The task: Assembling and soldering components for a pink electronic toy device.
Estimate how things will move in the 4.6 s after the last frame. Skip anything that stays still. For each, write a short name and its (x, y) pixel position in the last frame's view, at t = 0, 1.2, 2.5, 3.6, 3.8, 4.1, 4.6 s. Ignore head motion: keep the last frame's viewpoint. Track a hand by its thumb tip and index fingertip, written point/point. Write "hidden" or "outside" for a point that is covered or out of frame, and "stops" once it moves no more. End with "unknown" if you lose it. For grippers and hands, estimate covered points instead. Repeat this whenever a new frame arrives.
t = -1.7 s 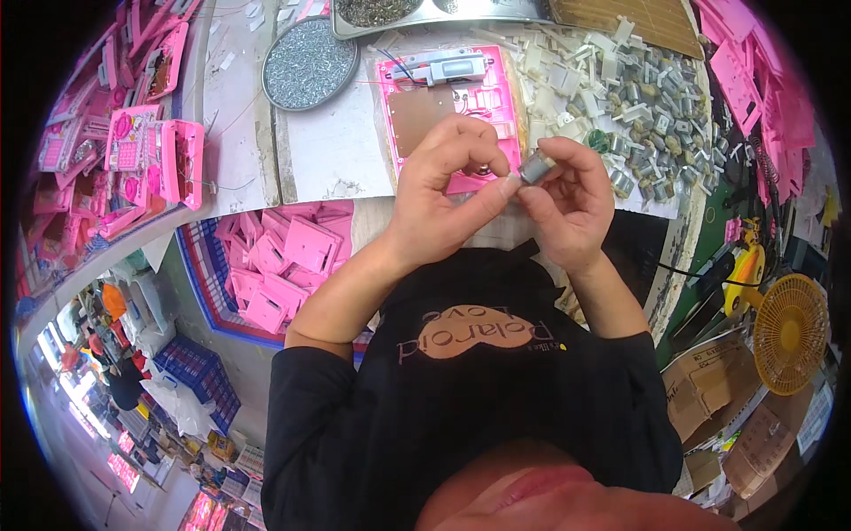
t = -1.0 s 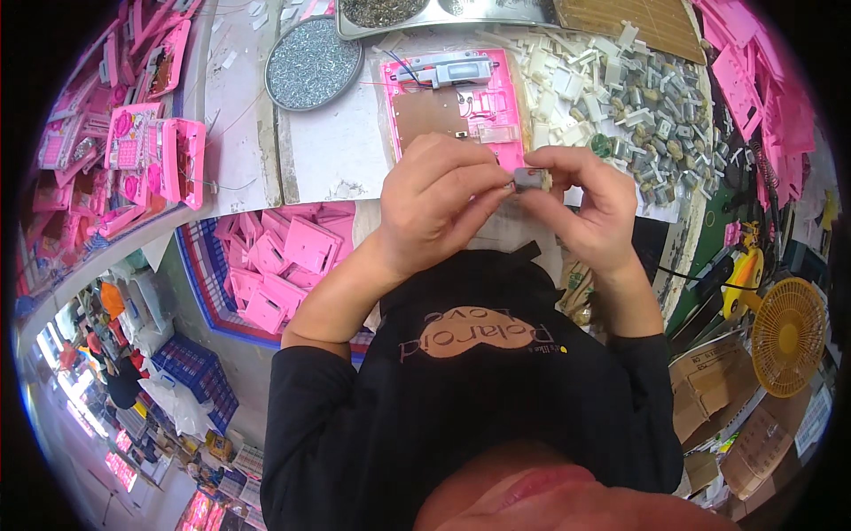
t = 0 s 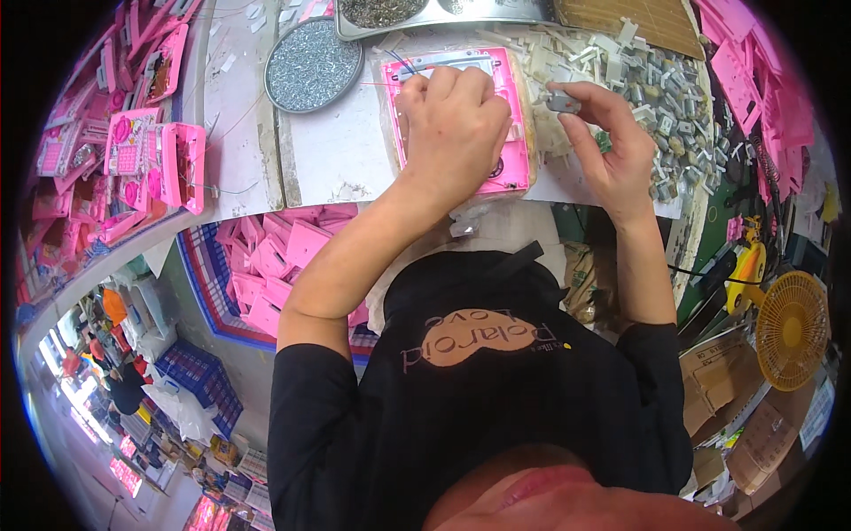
small grey metal motor: (562, 101) (499, 98) hidden hidden hidden hidden hidden
thin blue and yellow wire pair: (400, 61) hidden hidden (412, 114) (413, 114) (433, 122) (491, 94)
left hand: (506, 126)/(504, 111) (447, 109)/(447, 92) (410, 115)/(395, 91) (426, 112)/(419, 118) (432, 115)/(426, 120) (447, 119)/(442, 115) (483, 97)/(489, 88)
right hand: (563, 117)/(566, 87) (516, 103)/(510, 84) (447, 90)/(444, 82) (402, 56)/(408, 50) (458, 86)/(455, 73) (456, 99)/(450, 89) (499, 101)/(510, 91)

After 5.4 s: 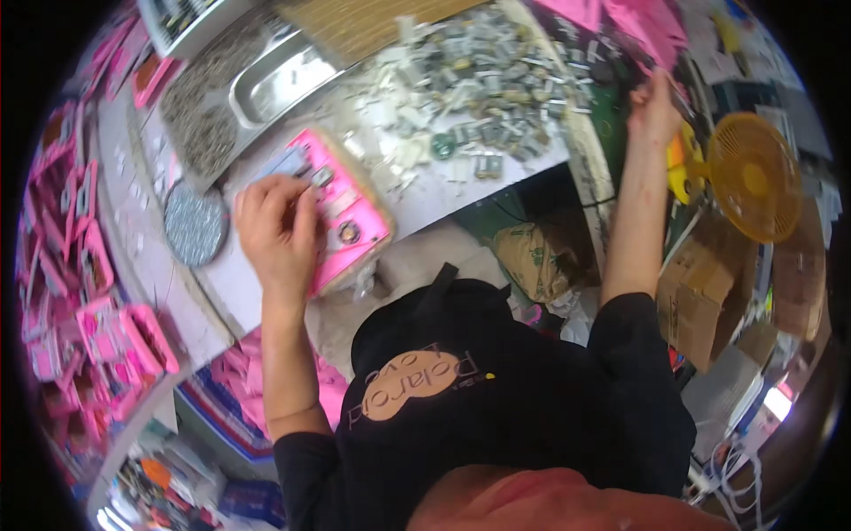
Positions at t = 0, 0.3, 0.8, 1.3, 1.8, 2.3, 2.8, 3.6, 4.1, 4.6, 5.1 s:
black soldering iron: hidden (636, 165) (437, 170) (425, 176) (420, 179) (438, 178) (440, 182) (426, 184) (419, 185) (423, 185) (430, 182)
left hand: (309, 192)/(302, 189) (321, 186)/(313, 184) stops
right hand: (658, 75)/(658, 79) (694, 150)/(684, 142) (422, 180)/(421, 156) (408, 187)/(407, 163) (405, 192)/(403, 169) (429, 187)/(425, 162) (428, 191)/(428, 165) (410, 192)/(409, 168) (401, 193)/(400, 171) (405, 193)/(404, 170) (416, 190)/(416, 166)

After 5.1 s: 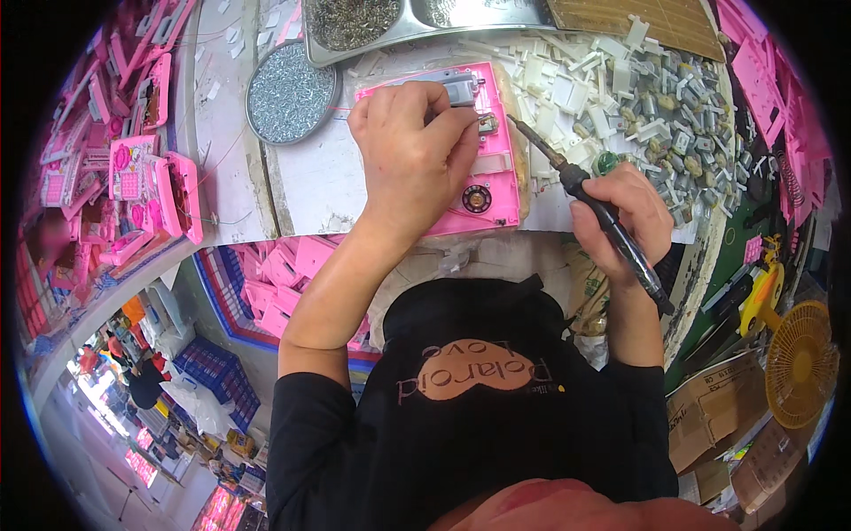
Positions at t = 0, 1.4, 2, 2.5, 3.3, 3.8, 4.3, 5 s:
black soldering iron: (594, 204) (596, 207) (590, 211) (587, 212) (603, 212) (609, 215) (611, 197) (485, 79)
thin blue and yellow wire pair: (481, 115) hidden hidden hidden hidden hidden (425, 134) hidden
thin red and blue wire pair: (338, 114) (338, 114) (338, 114) (338, 114) (338, 114) (338, 114) (393, 126) (407, 105)
left hand: (469, 131)/(469, 122) (478, 139)/(474, 136) (476, 137)/(480, 127) (479, 139)/(478, 131) (479, 134)/(483, 128) (472, 136)/(479, 122) (385, 146)/(377, 128) (432, 118)/(431, 109)
right hand: (573, 201)/(592, 181) (573, 202)/(593, 183) (567, 206)/(586, 186) (562, 208)/(580, 187) (580, 206)/(601, 186) (587, 209)/(608, 190) (593, 192)/(615, 167) (433, 105)/(430, 34)

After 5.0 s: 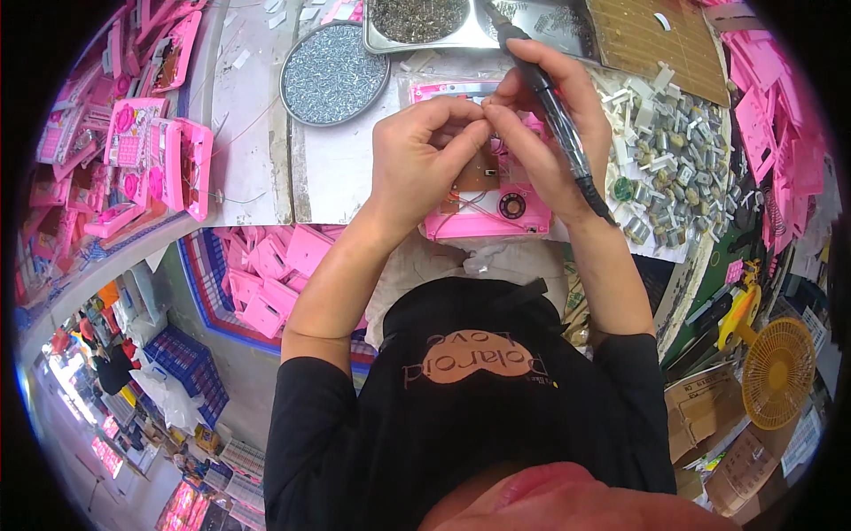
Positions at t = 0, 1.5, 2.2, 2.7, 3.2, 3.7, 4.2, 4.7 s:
black soldering iron: (548, 101) (580, 195) (582, 197) (583, 194) (574, 187) (577, 188) (593, 199) (625, 219)
thin red and blue wire pair: (476, 109) (470, 130) (470, 129) (471, 128) (471, 127) (476, 125) (474, 124) (450, 117)
left hand: (485, 125)/(482, 116) (480, 130)/(470, 130) (479, 131)/(470, 127) (479, 130)/(470, 128) (480, 127)/(470, 127) (482, 125)/(469, 124) (478, 125)/(466, 124) (492, 149)/(490, 128)
right hand: (494, 114)/(509, 49) (561, 196)/(570, 174) (561, 197)/(569, 177) (563, 193)/(569, 172) (554, 186)/(556, 166) (557, 186)/(561, 167) (574, 197)/(583, 177) (610, 220)/(623, 194)

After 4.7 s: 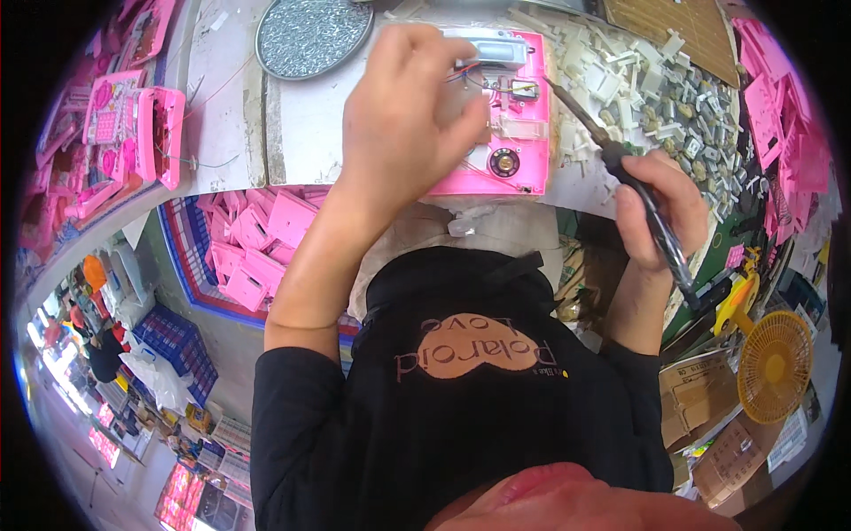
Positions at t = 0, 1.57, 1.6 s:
black soldering iron: (633, 182) (621, 194) (620, 192)
left hand: (484, 98)/(481, 74) (492, 142)/(492, 132) (493, 142)/(493, 132)
right hand: (615, 182)/(632, 153) (609, 197)/(607, 175) (608, 195)/(606, 173)

